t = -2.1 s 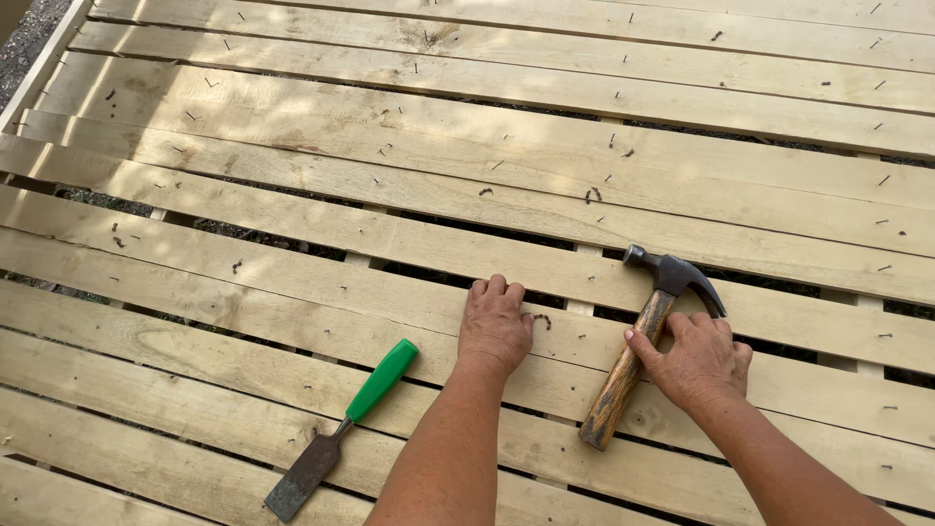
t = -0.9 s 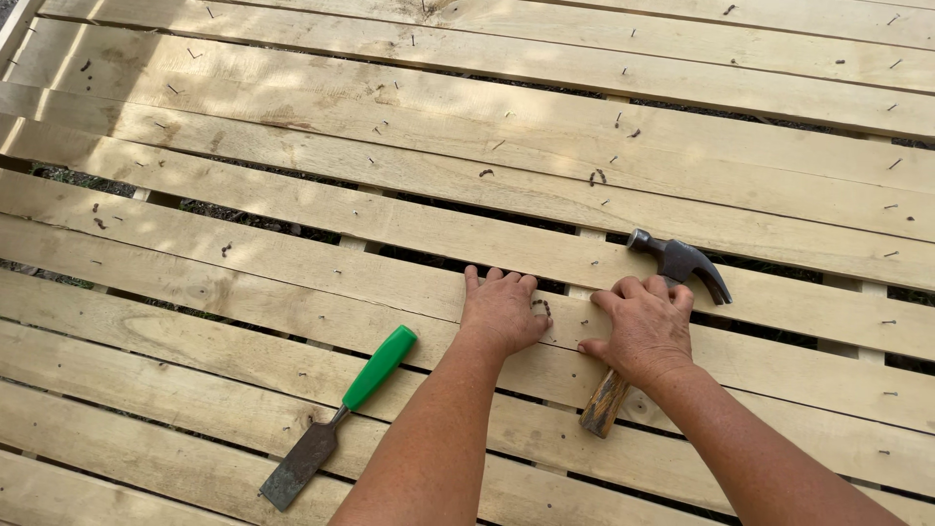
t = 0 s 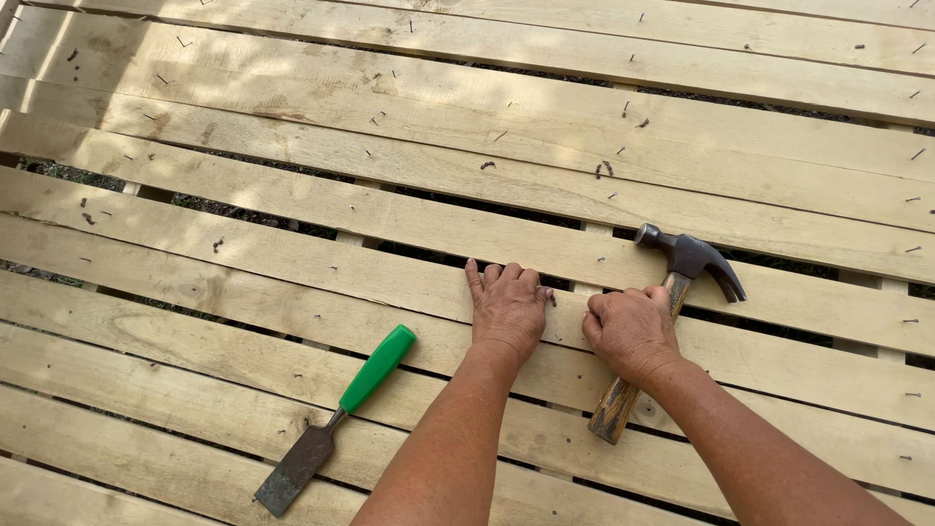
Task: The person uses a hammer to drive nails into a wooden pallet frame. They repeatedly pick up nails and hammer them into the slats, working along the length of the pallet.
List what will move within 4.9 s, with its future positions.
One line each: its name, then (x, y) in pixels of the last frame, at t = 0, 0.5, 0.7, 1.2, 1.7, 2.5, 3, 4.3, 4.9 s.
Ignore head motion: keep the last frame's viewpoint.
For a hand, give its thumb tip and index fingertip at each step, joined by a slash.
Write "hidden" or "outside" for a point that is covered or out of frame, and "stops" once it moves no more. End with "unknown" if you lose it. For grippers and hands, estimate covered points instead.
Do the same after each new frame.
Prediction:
claw hammer with wooden handle: (659, 317) (659, 317) (659, 317) (659, 317) (659, 317) (659, 317) (659, 317) (668, 321) (636, 382)
left hand: (547, 285)/(536, 289) (546, 296)/(539, 276) (542, 297)/(538, 277) (536, 302)/(538, 283) (559, 335)/(548, 284) (552, 328)/(547, 280) (552, 331)/(545, 282) (549, 324)/(541, 277) (548, 323)/(540, 274)
right hand: (587, 313)/(598, 340) (587, 313)/(596, 331) (584, 311)/(595, 332) (587, 309)/(596, 332) (586, 308)/(595, 330) (586, 326)/(601, 335) (585, 310)/(595, 332) (633, 337)/(656, 339) (612, 423)/(635, 423)

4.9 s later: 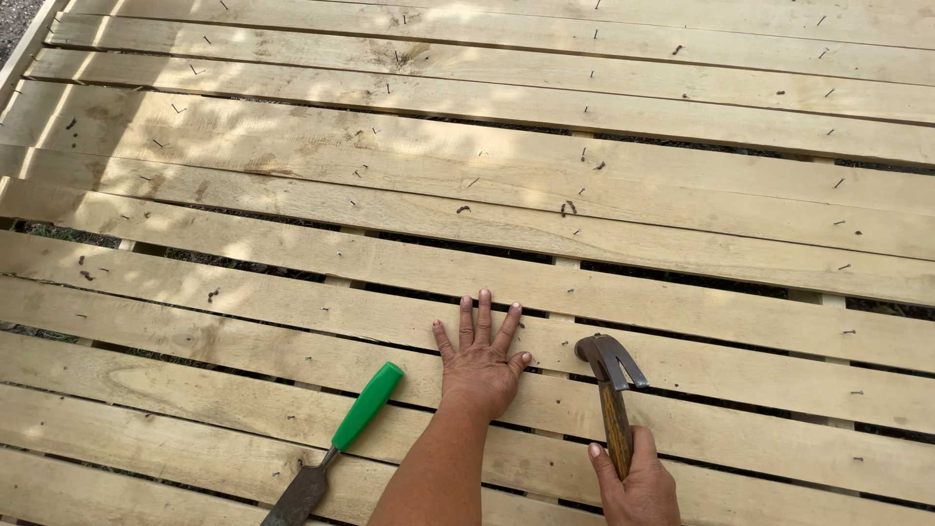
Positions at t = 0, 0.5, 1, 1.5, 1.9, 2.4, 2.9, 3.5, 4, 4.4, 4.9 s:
claw hammer with wooden handle: (614, 402) (622, 388) (603, 391) (625, 377) (621, 381) (612, 386) (600, 377) (642, 349) (650, 351) (643, 354) (642, 357)
left hand: (528, 351)/(518, 305) (529, 351)/(518, 307) (529, 353)/(517, 308) (528, 352)/(517, 307) (527, 350)/(516, 306) (527, 353)/(517, 308) (529, 351)/(519, 304) (522, 327)/(498, 279) (533, 314)/(513, 256) (535, 325)/(514, 265) (538, 317)/(513, 257)
right hand: (595, 443)/(617, 442) (588, 427)/(611, 431) (588, 431)/(609, 433) (597, 420)/(616, 429) (594, 415)/(614, 417) (588, 424)/(604, 419) (598, 421)/(610, 414) (610, 364)/(622, 369) (613, 370)/(624, 375) (608, 375)/(621, 378) (606, 377)/(620, 382)

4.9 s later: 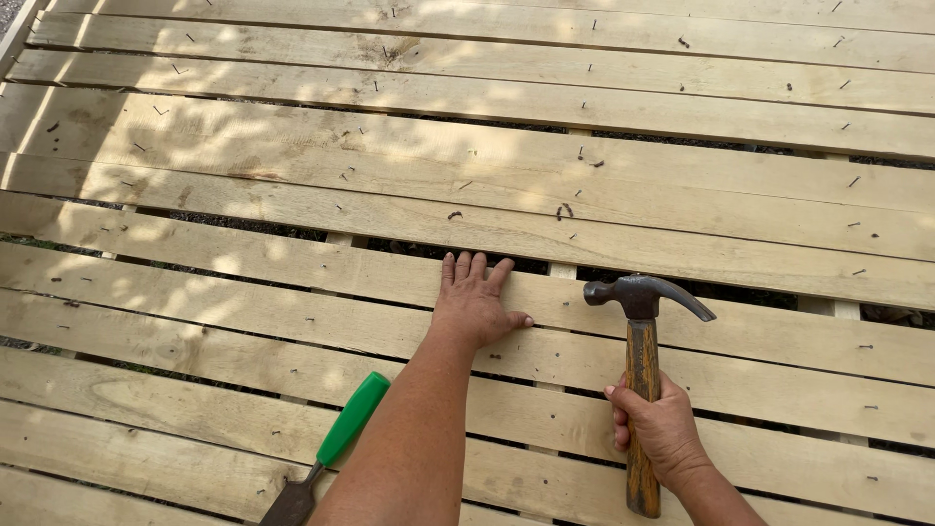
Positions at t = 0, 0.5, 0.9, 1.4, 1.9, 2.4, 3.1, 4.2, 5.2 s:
claw hammer with wooden handle: (643, 365) (632, 376) (607, 394) (607, 394) (607, 394) (607, 394) (624, 385) (630, 380) (617, 345)
left hand: (535, 323)/(509, 260) (533, 325)/(509, 271) (537, 325)/(515, 270) (533, 321)/(514, 265) (531, 316)/(514, 262) (530, 314)/(514, 261) (529, 311)/(512, 260) (526, 317)/(513, 276) (494, 327)/(516, 273)
right hand: (605, 386)/(620, 391) (601, 401)/(610, 407) (658, 324)/(670, 338) (634, 301)/(655, 307) (634, 294)/(655, 306) (611, 331)/(637, 310) (605, 375)/(611, 384) (624, 361)/(612, 370) (591, 386)/(611, 388)

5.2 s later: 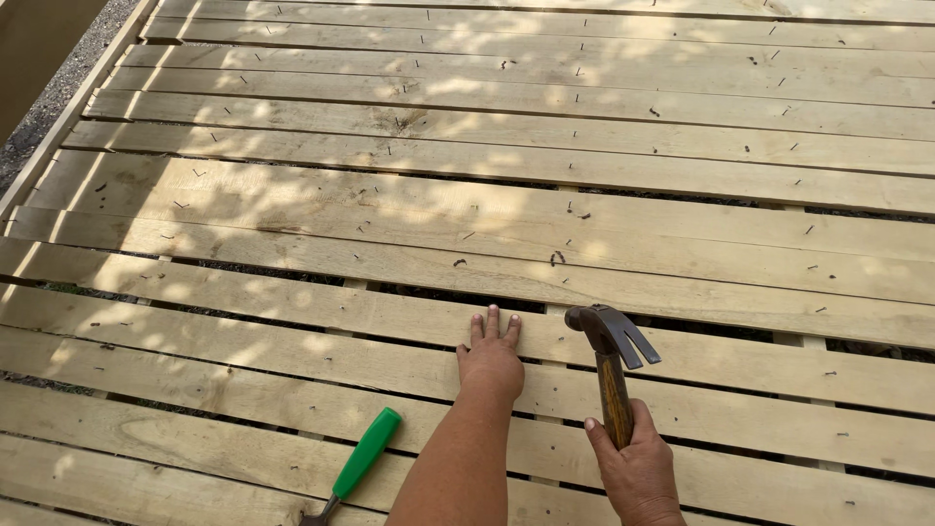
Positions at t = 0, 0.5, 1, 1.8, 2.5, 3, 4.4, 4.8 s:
claw hammer with wooden handle: (612, 380) (617, 393) (609, 395) (631, 371) (620, 371) (613, 389) (607, 386) (613, 395)
right hand: (589, 420)/(608, 422) (599, 447)/(615, 454) (590, 453)/(606, 458) (592, 426)/(604, 446) (589, 432)/(599, 448) (588, 439)/(605, 439) (606, 452)/(621, 455) (628, 375)/(647, 374)

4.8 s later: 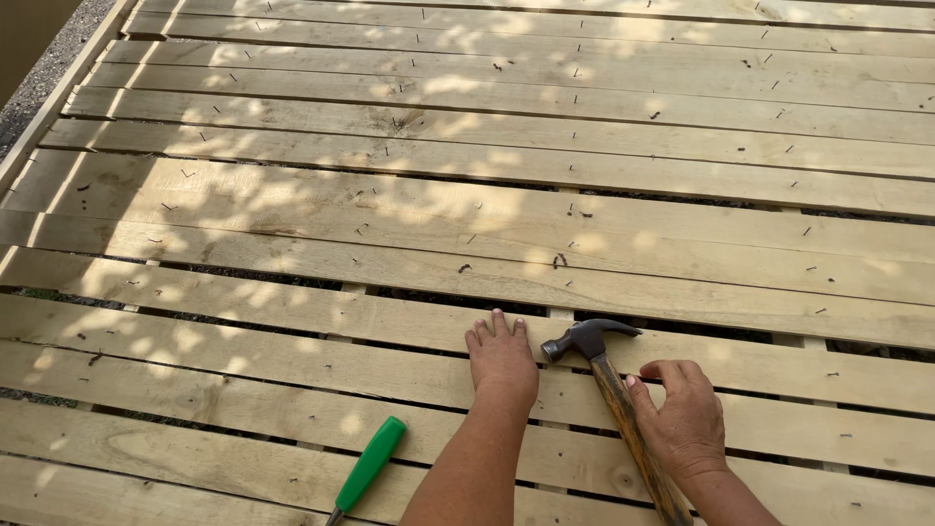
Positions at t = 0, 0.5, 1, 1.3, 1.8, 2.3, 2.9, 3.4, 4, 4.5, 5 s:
left hand: (515, 360)/(518, 315) (504, 309)/(506, 262) (527, 309)/(519, 270) (529, 308)/(520, 265) (527, 313)/(509, 265) (527, 317)/(513, 270) (528, 318)/(512, 271) (525, 316)/(512, 269) (524, 320)/(518, 274) (522, 316)/(513, 266) (528, 315)/(515, 264)
right hand: (631, 377)/(649, 376) (575, 296)/(588, 291) (564, 288)/(576, 297) (570, 290)/(576, 301) (568, 295)/(576, 309) (569, 296)/(576, 308) (571, 298)/(579, 312) (575, 319)/(585, 318) (551, 349)/(577, 317) (569, 384)/(565, 330) (581, 372)/(582, 327)

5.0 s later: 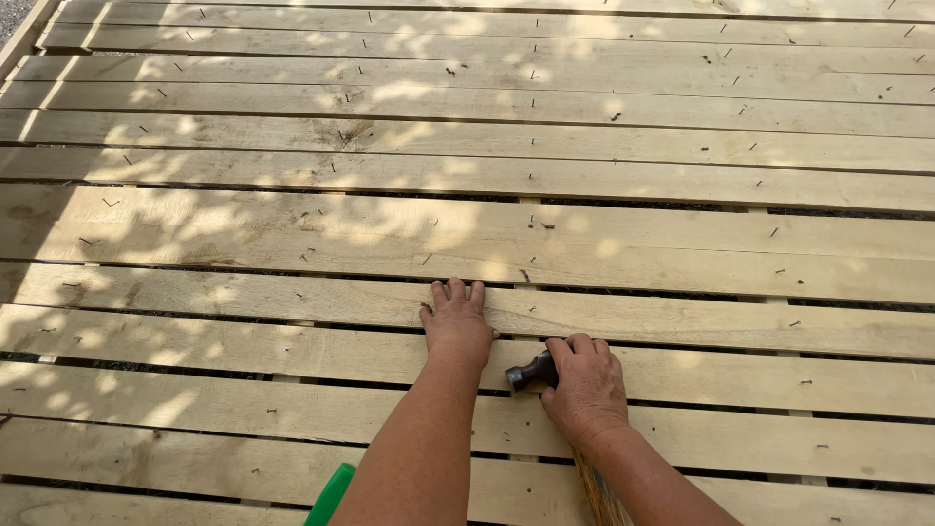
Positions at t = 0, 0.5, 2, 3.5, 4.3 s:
claw hammer with wooden handle: (576, 424) (574, 417) (586, 380) (589, 356) (598, 366)
left hand: (494, 333)/(479, 279) (496, 331)/(477, 283) (475, 344)/(478, 293) (490, 354)/(488, 306) (473, 356)/(486, 304)
right hand: (551, 393)/(550, 344) (554, 431)/(583, 434) (584, 325)/(573, 348) (575, 388)/(592, 395) (573, 406)/(589, 421)

